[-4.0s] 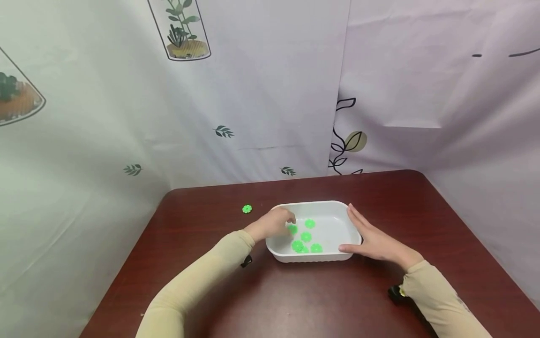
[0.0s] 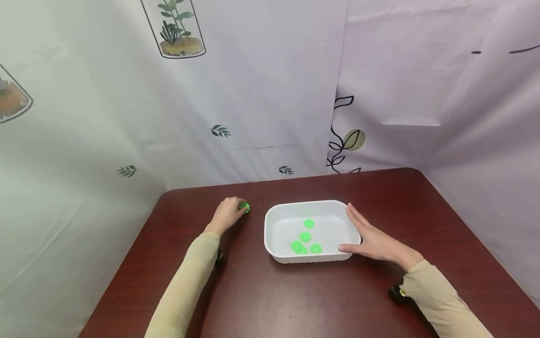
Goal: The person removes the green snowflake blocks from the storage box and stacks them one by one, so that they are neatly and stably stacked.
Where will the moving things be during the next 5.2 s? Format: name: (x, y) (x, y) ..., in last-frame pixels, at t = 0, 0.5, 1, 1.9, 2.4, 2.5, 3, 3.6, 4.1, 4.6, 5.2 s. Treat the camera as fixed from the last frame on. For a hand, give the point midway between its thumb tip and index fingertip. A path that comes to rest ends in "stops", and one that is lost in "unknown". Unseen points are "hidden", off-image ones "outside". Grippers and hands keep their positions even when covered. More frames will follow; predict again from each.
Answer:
left hand: (243, 207) (243, 210) (243, 210) (242, 211) (241, 211) (242, 210) (242, 210) (269, 208) (286, 231) (288, 247) (291, 252)

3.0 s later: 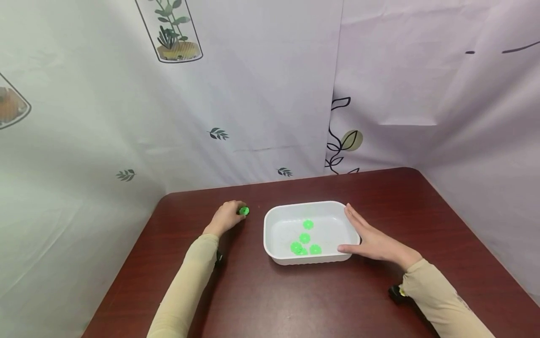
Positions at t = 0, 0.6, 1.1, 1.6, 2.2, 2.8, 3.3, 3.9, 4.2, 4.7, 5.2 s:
green snowflake block: (296, 247) (296, 247) (296, 247) (296, 247) (294, 249) (295, 239) (293, 235) (274, 211) (256, 205) (240, 206) (244, 208)
left hand: (241, 212) (268, 209) (285, 232) (287, 249) (290, 254) (291, 246) (292, 241) (274, 215) (254, 208) (237, 208) (240, 209)

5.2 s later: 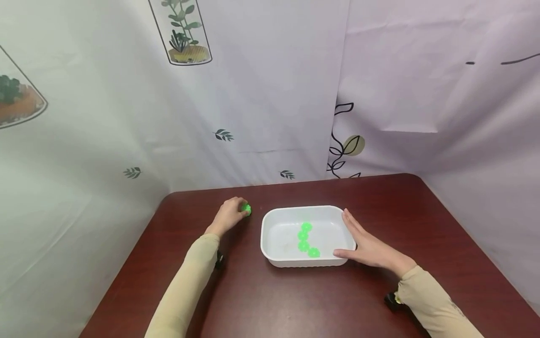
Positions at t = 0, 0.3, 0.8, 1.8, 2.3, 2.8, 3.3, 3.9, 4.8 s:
left hand: (243, 209) (243, 211) (243, 211) (244, 211) (269, 208) (302, 239) (308, 255) stops

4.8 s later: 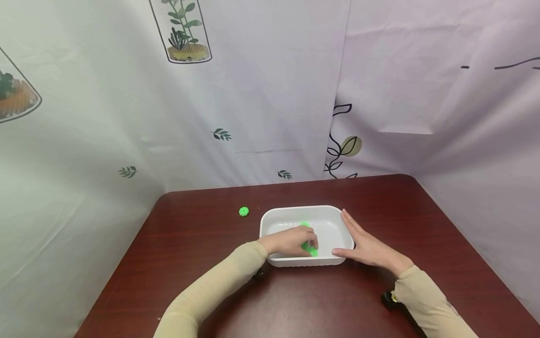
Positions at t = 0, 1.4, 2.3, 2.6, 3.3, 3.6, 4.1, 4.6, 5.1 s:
green snowflake block: (312, 252) (309, 234) (263, 201) (247, 195) (244, 208) stops
left hand: (311, 257) (308, 238) (261, 204) (245, 197) (239, 209) stops

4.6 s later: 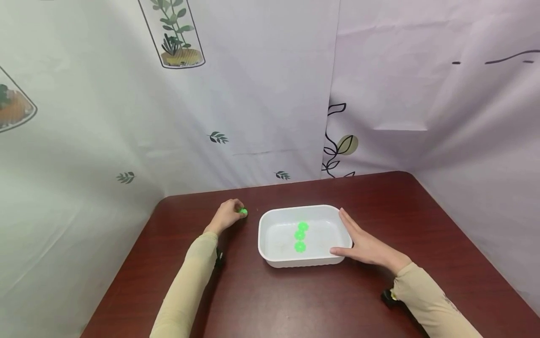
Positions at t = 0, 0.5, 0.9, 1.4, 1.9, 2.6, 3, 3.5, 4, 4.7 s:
left hand: (239, 212) (240, 210) (242, 199) (257, 195) (279, 213) (297, 239) (299, 248) (297, 255) stops

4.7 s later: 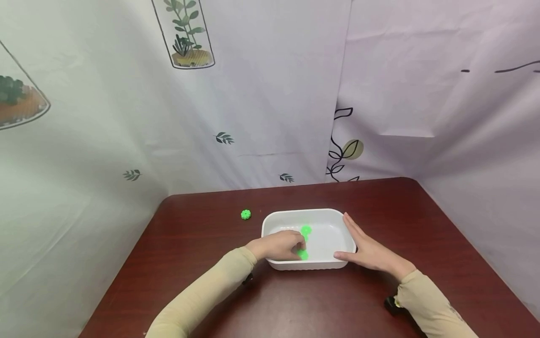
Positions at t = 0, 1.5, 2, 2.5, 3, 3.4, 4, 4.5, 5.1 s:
green snowflake block: (303, 254) (266, 203) (246, 202) (246, 209) (247, 212) stops
left hand: (299, 259) (263, 206) (242, 204) (241, 211) (242, 214) (242, 215) (241, 214) (249, 207) (278, 208)

